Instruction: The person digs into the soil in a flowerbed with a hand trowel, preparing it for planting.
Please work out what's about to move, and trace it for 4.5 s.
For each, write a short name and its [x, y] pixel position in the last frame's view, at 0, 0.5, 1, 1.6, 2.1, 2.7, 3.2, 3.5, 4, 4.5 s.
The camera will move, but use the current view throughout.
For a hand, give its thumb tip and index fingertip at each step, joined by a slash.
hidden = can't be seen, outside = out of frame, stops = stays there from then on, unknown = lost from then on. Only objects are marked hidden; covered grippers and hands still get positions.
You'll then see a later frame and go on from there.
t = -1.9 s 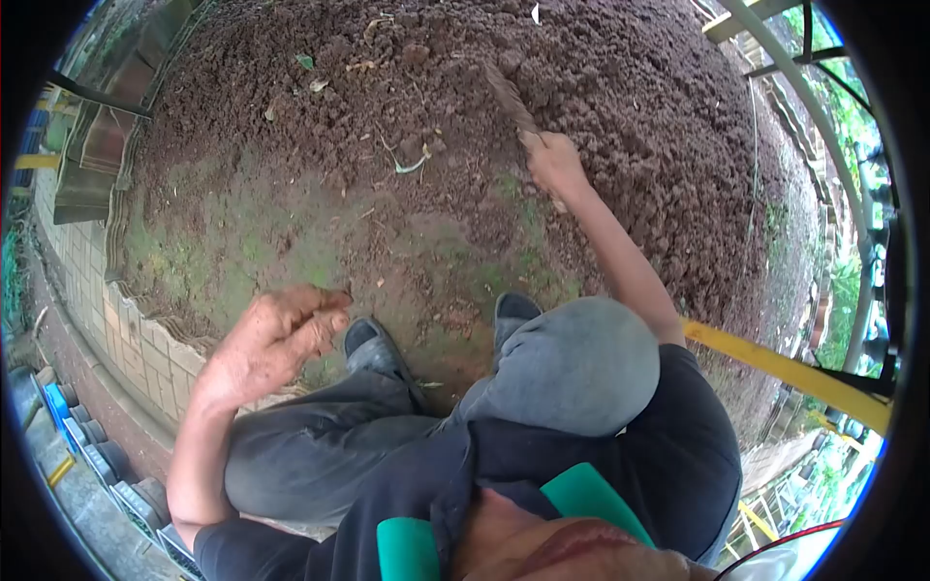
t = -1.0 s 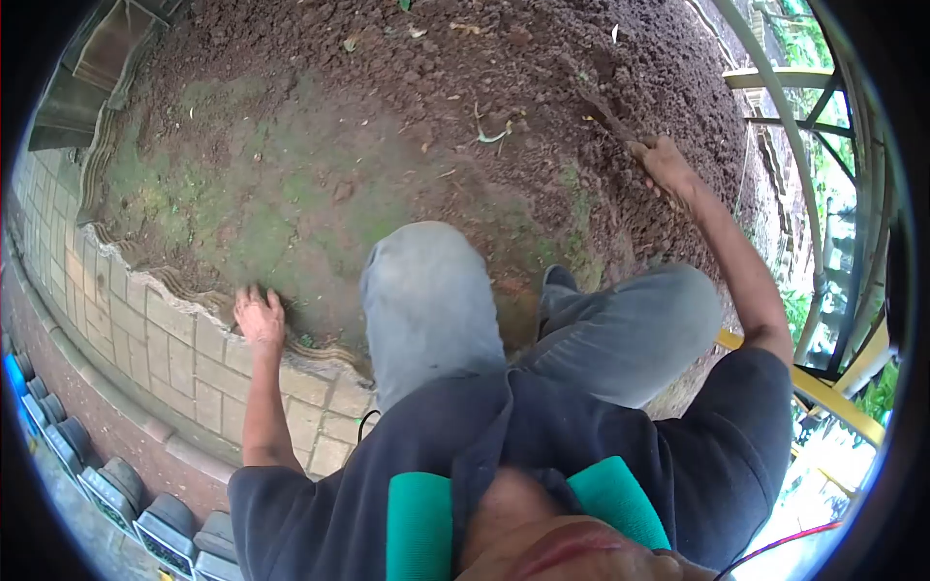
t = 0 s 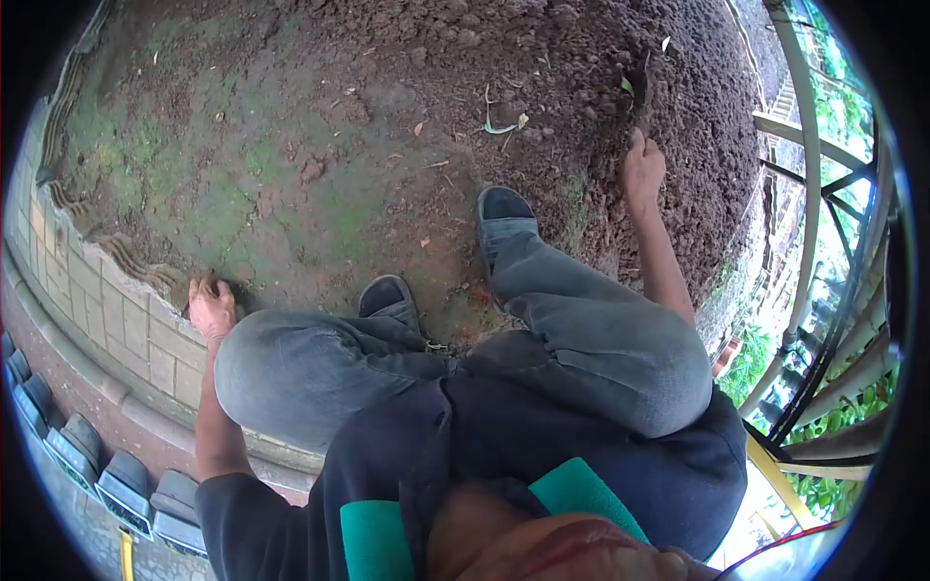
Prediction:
hand trowel with wooden handle: [641, 109] [526, 63] [569, 13] [510, 29] [565, 116] [519, 39] [510, 89] stops
left hand: [217, 283]/[208, 277] [217, 274]/[202, 263] [216, 279]/[204, 270] [219, 277]/[206, 267] [220, 278]/[209, 270] [216, 277]/[204, 269] [212, 272]/[193, 258] [178, 178]/[168, 223] unknown
right hand: [629, 132]/[628, 147] [527, 94]/[529, 101] [578, 41]/[590, 70] [521, 31]/[530, 45] [578, 132]/[589, 152] [519, 37]/[528, 45] [524, 26]/[543, 49] outside outside outside

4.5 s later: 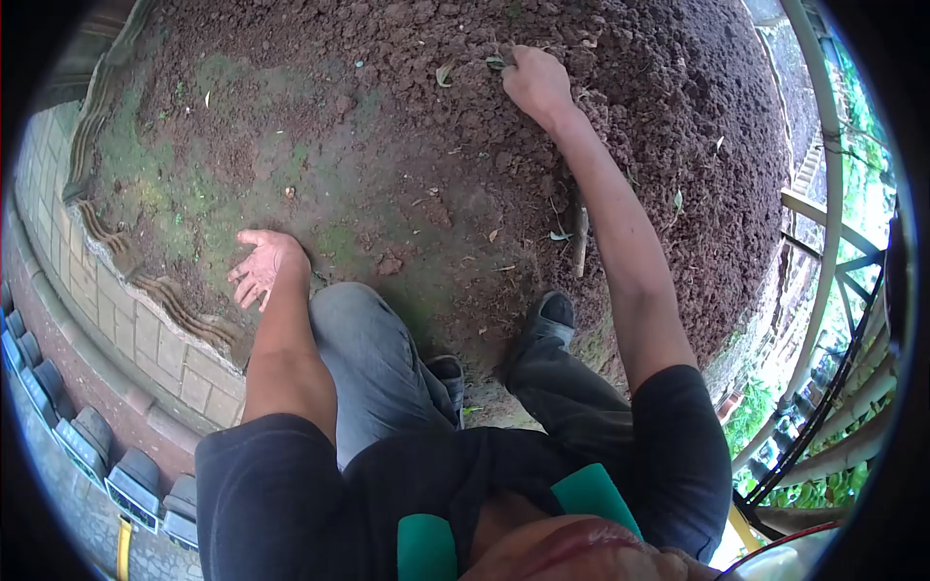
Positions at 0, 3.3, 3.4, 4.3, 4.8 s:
yellowish-green leaf: [443, 74] hidden hidden hidden [459, 64]
right hand: [507, 62]/[518, 60] [417, 97]/[403, 99] [400, 115]/[387, 120] [419, 110]/[415, 86] [450, 63]/[439, 62]

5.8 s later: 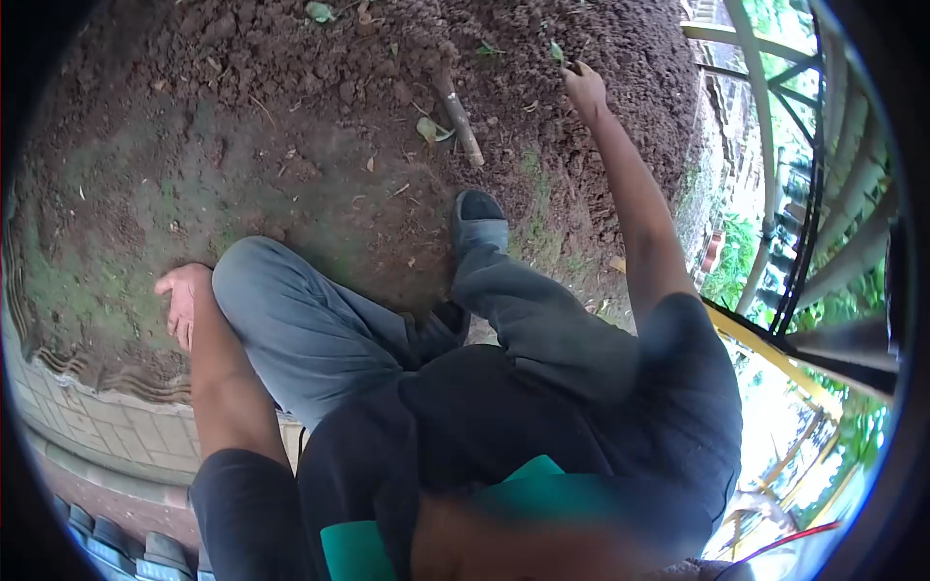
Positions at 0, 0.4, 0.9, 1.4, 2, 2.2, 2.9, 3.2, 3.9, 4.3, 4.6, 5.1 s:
yellowish-green leaf: [427, 129] [427, 129] [427, 129] [427, 129] [427, 129] [423, 128] [461, 145] [478, 153] [548, 187] [547, 249] [546, 276] [543, 319]
bunch of small green leaves and weeds: [557, 54] [512, 18] [553, 94] [513, 35] [496, 85] [495, 91] [491, 122] [489, 137] [554, 173] [579, 251] [587, 282] [597, 329]
right hand: [562, 77]/[566, 76] [526, 28]/[519, 18] [541, 96]/[541, 95] [527, 31]/[525, 23] [501, 88]/[497, 76] [449, 145]/[438, 132] [501, 51]/[495, 41] [495, 134]/[490, 131] [550, 187]/[545, 175] [515, 199]/[513, 181] [535, 229]/[532, 225] [578, 326]/[577, 319]

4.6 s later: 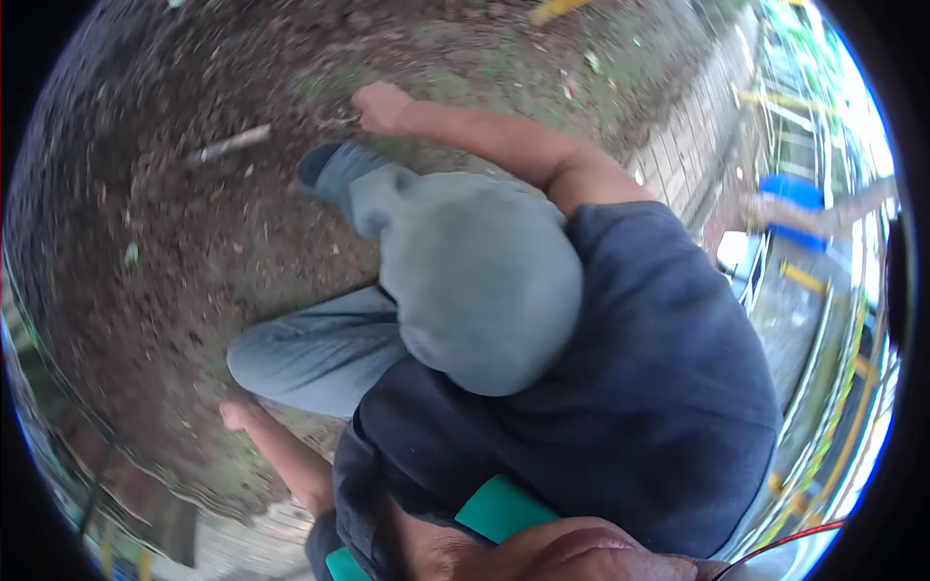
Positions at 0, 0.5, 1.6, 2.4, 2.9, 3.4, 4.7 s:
hand trowel with wooden handle: [203, 154] [203, 154] [203, 154] [202, 143] [250, 107] [245, 143] [154, 204]
yellowish-green leaf: [461, 116] [541, 139] hidden hidden hidden hidden hidden
bunch of small green leaves and weeds: [481, 81] [581, 96] hidden hidden hidden hidden hidden
left hand: [235, 388]/[233, 395] [216, 329]/[203, 322] [208, 214]/[213, 218] [224, 145]/[230, 142] [224, 115]/[224, 120] [145, 156]/[160, 144] [119, 427]/[111, 380]
right hand: [371, 115]/[371, 113] [560, 114]/[553, 108] [579, 41]/[583, 43] [237, 158]/[242, 152] [307, 123]/[308, 111] [311, 163]/[300, 158] [263, 251]/[168, 223]

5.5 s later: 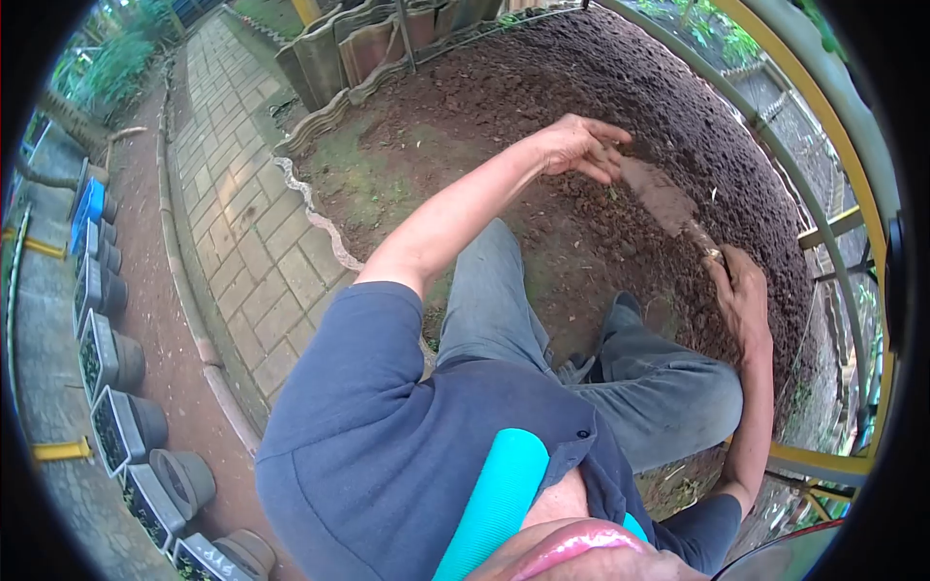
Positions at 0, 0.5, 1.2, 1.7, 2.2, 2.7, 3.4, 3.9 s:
hand trowel with wooden handle: [676, 212] [696, 201] [422, 81] [368, 57] [375, 83] [376, 96] [344, 94] [344, 104]
left hand: [610, 155]/[618, 153] [399, 261]/[367, 242] [377, 269]/[342, 257] [380, 280]/[347, 271] [384, 285]/[352, 278] [321, 203]/[296, 213] [297, 173]/[293, 191] [299, 175]/[294, 193]
right hand: [714, 264]/[720, 251] [704, 247]/[697, 239] [413, 84]/[415, 75] [362, 58]/[373, 59] [362, 92]/[376, 94] [371, 95]/[375, 85] [338, 79]/[334, 83] [334, 86]/[335, 93]

